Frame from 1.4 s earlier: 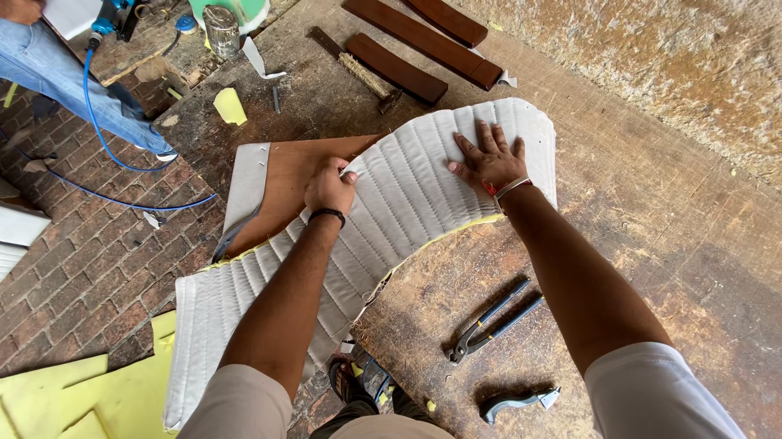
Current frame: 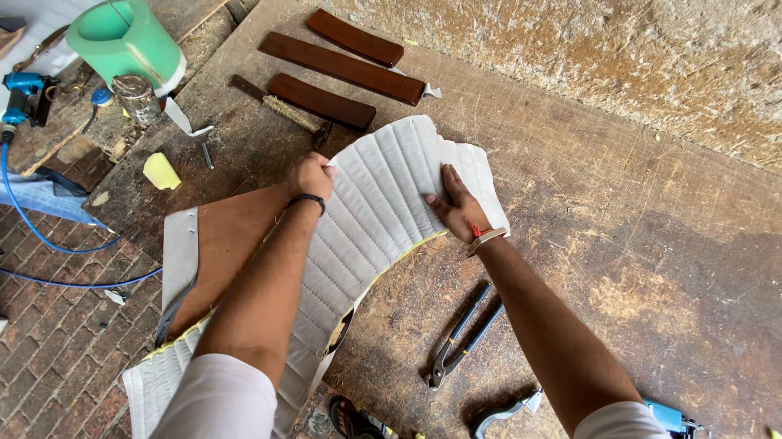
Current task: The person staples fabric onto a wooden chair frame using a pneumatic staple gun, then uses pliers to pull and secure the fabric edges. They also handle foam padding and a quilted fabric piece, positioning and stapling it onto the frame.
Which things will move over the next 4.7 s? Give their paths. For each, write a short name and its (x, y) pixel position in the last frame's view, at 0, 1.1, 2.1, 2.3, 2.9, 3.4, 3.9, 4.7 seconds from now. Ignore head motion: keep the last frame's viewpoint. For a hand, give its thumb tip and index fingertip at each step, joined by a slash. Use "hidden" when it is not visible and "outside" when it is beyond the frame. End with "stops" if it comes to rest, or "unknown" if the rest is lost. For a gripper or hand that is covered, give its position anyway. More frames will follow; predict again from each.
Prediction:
light grey quilted fabric piece: (336, 250) (320, 240) (315, 249) (322, 248) (326, 246) (337, 243) (325, 264) (305, 273)
blue pneumatic staple gun: (668, 422) (668, 422) (668, 422) outside (496, 308) (452, 277) (456, 276) (404, 301)
left hand: (332, 167)/(324, 160) (433, 195)/(437, 180) (435, 228)/(440, 173) (439, 227)/(445, 171) (439, 228)/(446, 170) (440, 230)/(452, 172) (416, 245)/(432, 189) (355, 282)/(365, 212)
right hand: (425, 195)/(446, 162) (449, 194)/(432, 205) (570, 326)/(581, 318) outside (477, 316)/(485, 305) (448, 275)/(451, 257) (453, 271)/(450, 258) (390, 311)/(383, 296)

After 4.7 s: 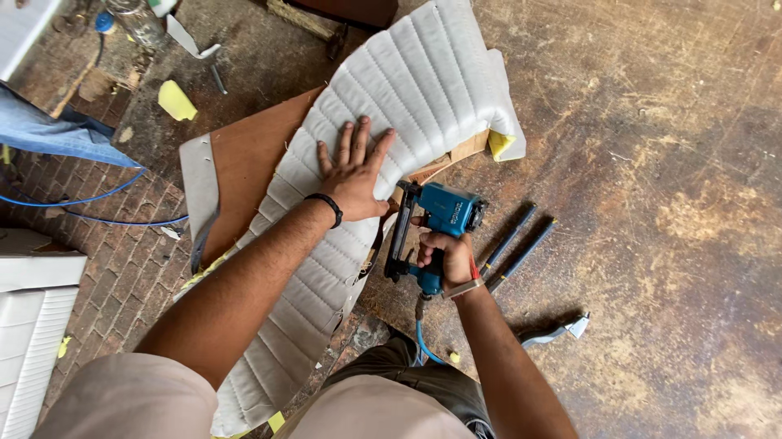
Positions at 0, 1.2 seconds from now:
light grey quilted fabric piece: (328, 201) (351, 177)
blue pneumatic staple gun: (436, 227) (478, 203)
left hand: (383, 210)/(389, 129) (425, 162)/(448, 93)
right hand: (422, 240)/(415, 224) (482, 198)/(466, 190)

